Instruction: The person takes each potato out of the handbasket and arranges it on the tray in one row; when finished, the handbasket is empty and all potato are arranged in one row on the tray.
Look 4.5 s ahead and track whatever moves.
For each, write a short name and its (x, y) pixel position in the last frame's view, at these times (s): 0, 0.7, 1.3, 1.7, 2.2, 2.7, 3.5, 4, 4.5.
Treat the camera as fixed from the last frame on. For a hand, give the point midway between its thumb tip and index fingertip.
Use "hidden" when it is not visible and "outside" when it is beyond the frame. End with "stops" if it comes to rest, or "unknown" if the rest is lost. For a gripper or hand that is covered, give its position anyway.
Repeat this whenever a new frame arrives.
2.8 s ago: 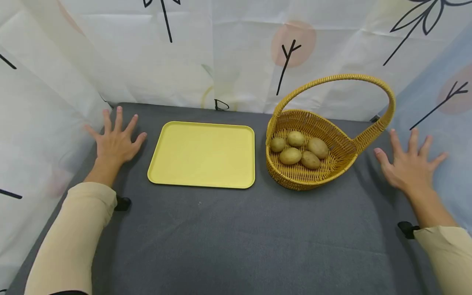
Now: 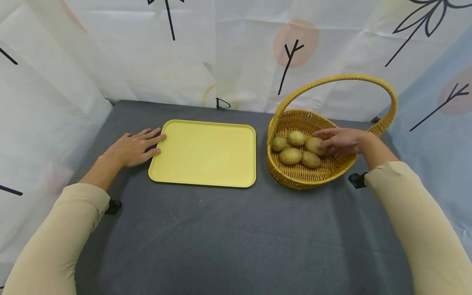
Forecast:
large brown potato: (316, 146) (316, 145) (276, 151) (227, 144) (185, 157) (162, 169) (166, 166) stops
right hand: (314, 140) (314, 139) (274, 147) (222, 140) (177, 154) (154, 166) (167, 163) (212, 179) (297, 153)

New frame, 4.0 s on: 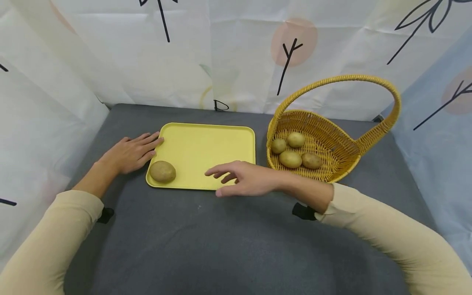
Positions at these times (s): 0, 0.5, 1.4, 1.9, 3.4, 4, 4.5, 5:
dark oblong potato: (312, 161) (312, 161) (312, 161) (312, 159) (243, 170) (198, 177) (187, 174) (190, 172)
right hand: (209, 185) (297, 156) (311, 149) (309, 153) (237, 170) (191, 178) (181, 171) (187, 167)

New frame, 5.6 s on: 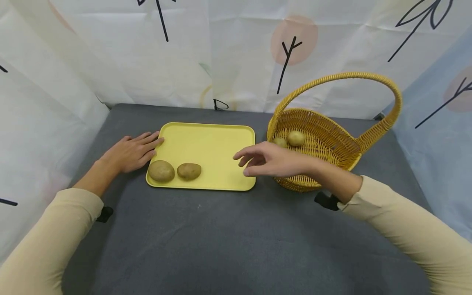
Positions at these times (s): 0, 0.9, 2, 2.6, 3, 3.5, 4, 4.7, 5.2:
pale oval potato: (290, 158) (290, 158) (291, 155) (274, 155) (234, 165) (214, 170) (208, 170) stops
right hand: (238, 167) (297, 151) (289, 153) (273, 155) (232, 165) (210, 170) (205, 168) (257, 175) (297, 121)

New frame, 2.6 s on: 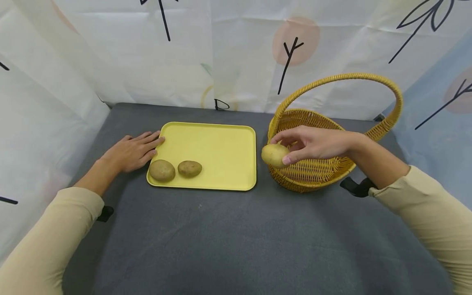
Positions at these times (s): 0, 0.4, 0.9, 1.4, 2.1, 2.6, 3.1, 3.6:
pale oval potato: (275, 155) (235, 165) (215, 170) (209, 170) stops
right hand: (274, 155) (233, 165) (212, 170) (206, 168) (258, 175) (298, 122) (300, 122) (295, 132)

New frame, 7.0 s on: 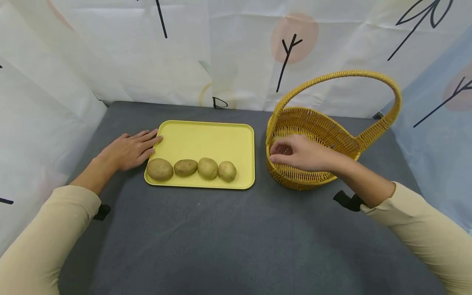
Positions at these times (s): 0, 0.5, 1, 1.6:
right hand: (270, 159) (287, 127) (281, 132) (275, 140)

